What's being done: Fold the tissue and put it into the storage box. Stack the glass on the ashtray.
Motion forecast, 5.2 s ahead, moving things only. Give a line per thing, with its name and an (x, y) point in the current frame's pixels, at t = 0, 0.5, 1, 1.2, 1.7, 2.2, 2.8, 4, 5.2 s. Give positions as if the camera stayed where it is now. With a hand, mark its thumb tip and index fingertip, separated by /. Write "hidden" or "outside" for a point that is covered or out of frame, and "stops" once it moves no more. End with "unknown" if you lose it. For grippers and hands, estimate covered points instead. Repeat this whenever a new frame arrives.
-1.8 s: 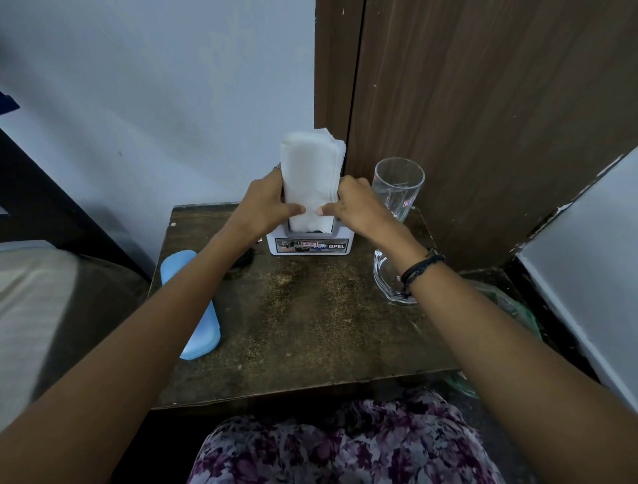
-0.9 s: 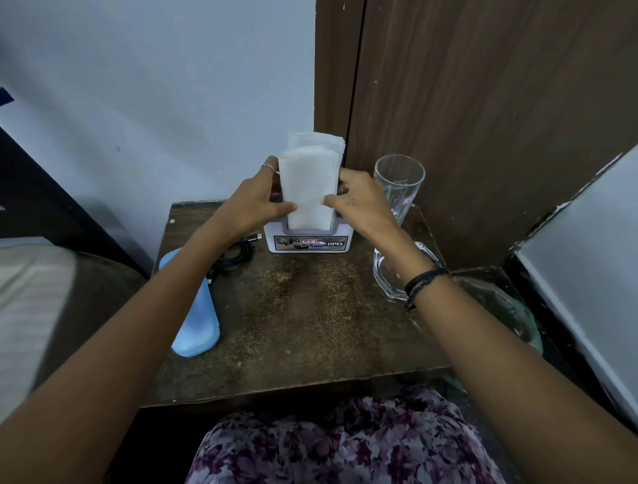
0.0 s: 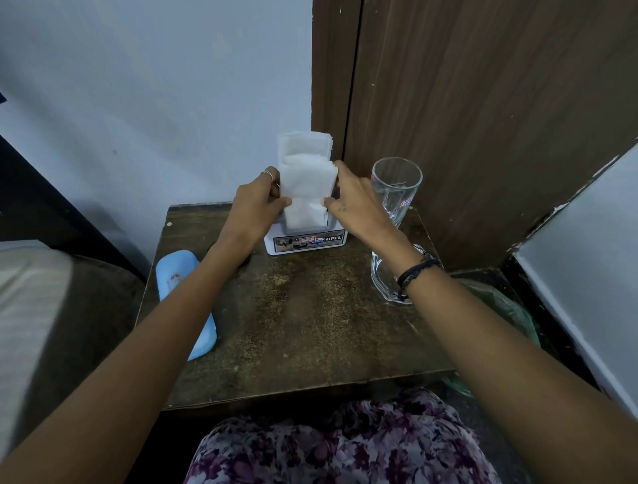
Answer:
clear drinking glass: (395, 191) (395, 191) (395, 191) (395, 191) (394, 191) (414, 186) (433, 238) (421, 244) (400, 212)
clear glass ashtray: (398, 276) (398, 276) (398, 276) (398, 276) (398, 276) (398, 276) (398, 276) (398, 276) (390, 242)
left hand: (287, 199)/(282, 188) (292, 199)/(276, 160) (386, 249)/(385, 234) (401, 243)/(383, 212) (409, 208)/(378, 170) (427, 211)/(395, 166) (447, 264)/(411, 212) (425, 283)/(381, 229) (379, 261)/(365, 227)
right hand: (327, 201)/(324, 171) (331, 192)/(336, 158) (407, 231)/(397, 215) (423, 222)/(425, 207) (383, 223)/(398, 184) (402, 218)/(418, 179) (412, 268)/(436, 218) (411, 279)/(430, 229) (413, 256)/(411, 234)

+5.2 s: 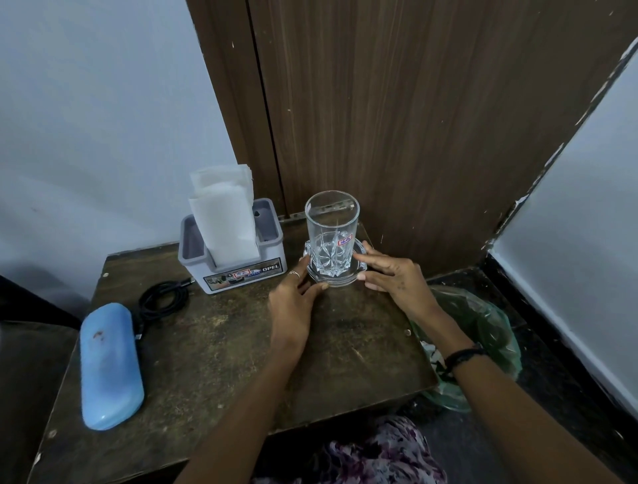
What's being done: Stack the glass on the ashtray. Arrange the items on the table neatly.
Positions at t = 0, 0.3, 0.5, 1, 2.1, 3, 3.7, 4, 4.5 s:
clear drinking glass: (332, 234) (326, 216) (324, 214) stops
clear glass ashtray: (335, 262) (329, 246) (328, 245) (327, 245) (334, 243) stops
coiled black cable: (162, 299) (162, 299) (162, 299) (162, 299) (162, 299) (162, 299) (174, 297) (176, 295) (187, 270)
left hand: (322, 285)/(305, 251) (316, 263)/(302, 230) (315, 262)/(302, 229) (318, 262)/(303, 229) (207, 280)/(159, 241) (212, 264)/(200, 236) (142, 308)/(139, 283) (162, 304)/(146, 276) (180, 270)/(155, 278)
right hand: (357, 276)/(354, 253) (350, 256)/(349, 233) (347, 256)/(347, 232) (346, 255)/(346, 229) (260, 257)/(278, 221) (268, 254)/(278, 228) (164, 308)/(168, 304) (161, 314)/(165, 301) (188, 293)/(185, 262)

